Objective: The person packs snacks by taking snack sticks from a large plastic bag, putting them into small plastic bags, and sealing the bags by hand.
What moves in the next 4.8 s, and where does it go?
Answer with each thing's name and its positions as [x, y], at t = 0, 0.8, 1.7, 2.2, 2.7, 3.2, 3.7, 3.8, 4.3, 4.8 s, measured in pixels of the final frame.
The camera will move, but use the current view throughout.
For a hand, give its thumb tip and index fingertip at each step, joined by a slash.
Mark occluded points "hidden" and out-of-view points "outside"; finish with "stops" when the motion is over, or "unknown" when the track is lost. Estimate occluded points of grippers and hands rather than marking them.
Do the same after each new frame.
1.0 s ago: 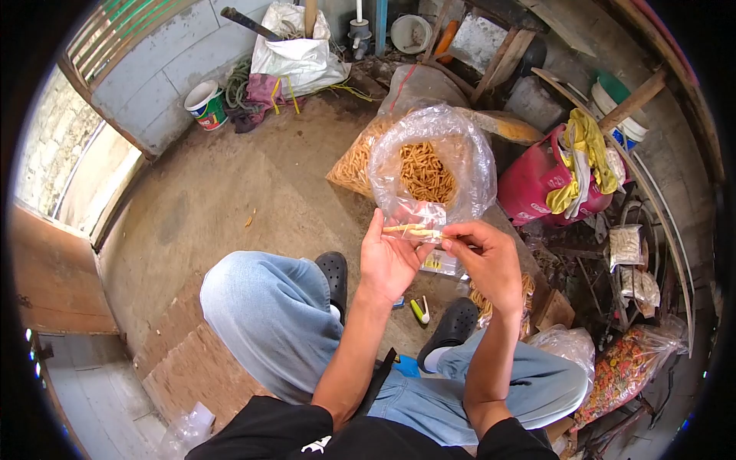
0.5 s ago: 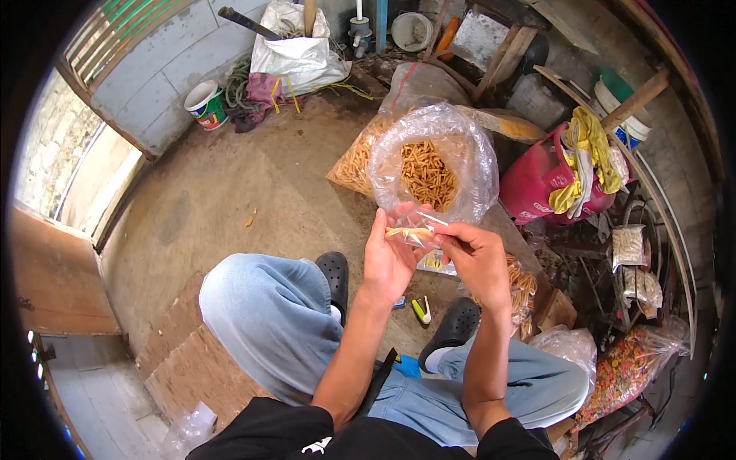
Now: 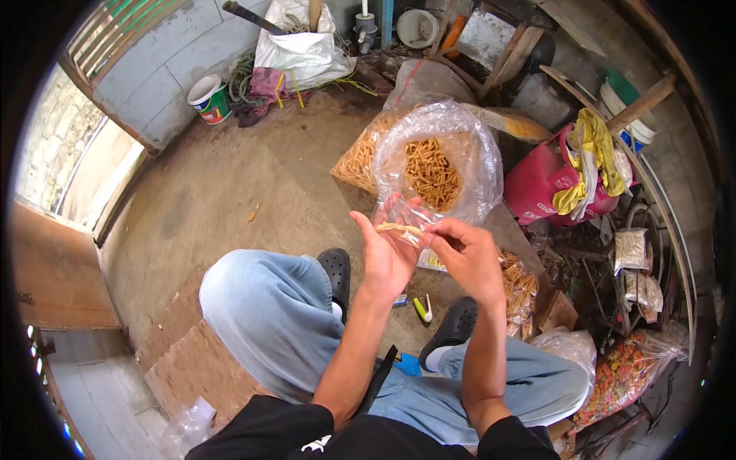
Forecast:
small clear plastic snack bag: [405, 224] [402, 233] [400, 232] [407, 228] [412, 230] [428, 229] [421, 222] [420, 221] [419, 224] [418, 228]
few yellow snack sticks: hidden hidden hidden [450, 188] [471, 229] [467, 240] [433, 226] [427, 226] [423, 223] [414, 225]
left hand: [354, 212]/[397, 195] [378, 216]/[402, 219] [385, 221]/[395, 214] [387, 215]/[401, 208] [385, 215]/[400, 206] [392, 214]/[405, 203] [387, 216]/[401, 203] [386, 217]/[400, 203] [391, 219]/[404, 207] [392, 214]/[405, 209]
right hand: [430, 240]/[427, 232] [421, 238]/[419, 231] [438, 201]/[442, 195] [445, 192]/[448, 189] [484, 221]/[485, 218] [469, 226]/[472, 227] [455, 223]/[449, 212] [453, 226]/[451, 215] [443, 227]/[446, 215] [444, 236]/[441, 223]

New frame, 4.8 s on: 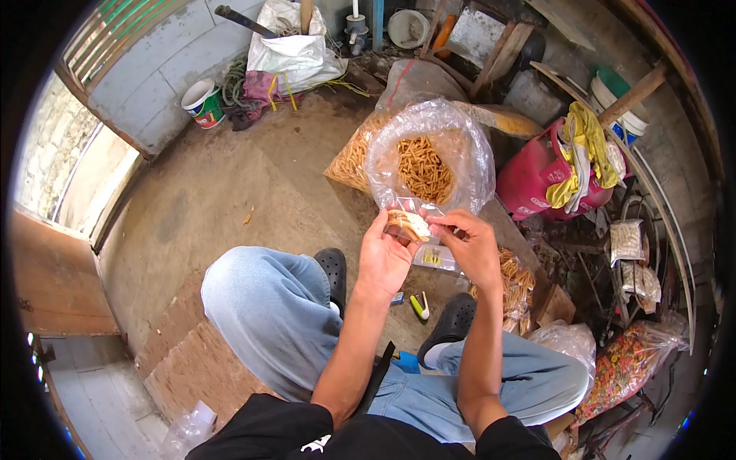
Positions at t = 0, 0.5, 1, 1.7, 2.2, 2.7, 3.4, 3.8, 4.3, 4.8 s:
small clear plastic snack bag: [411, 223] [412, 223] [407, 227] [388, 225] [377, 223] [384, 224] [390, 218] [402, 216] [412, 217] [415, 214]
few yellow snack sticks: hidden hidden hidden hidden hidden hidden [447, 178] [452, 208] [434, 215] [432, 209]
left hand: [384, 210]/[398, 205] [385, 210]/[398, 205] [386, 210]/[399, 208] [374, 213]/[385, 209] [365, 213]/[373, 209] [366, 217]/[386, 209] [370, 210]/[385, 201] [375, 211]/[389, 201] [385, 211]/[403, 199] [385, 209]/[402, 196]
right hand: [436, 231]/[433, 217] [427, 231]/[423, 215] [416, 230]/[414, 215] [399, 234]/[398, 220] [443, 194]/[442, 191] [434, 202]/[432, 199] [458, 177]/[456, 176] [471, 206]/[469, 200] [451, 221]/[452, 210] [451, 218]/[455, 209]

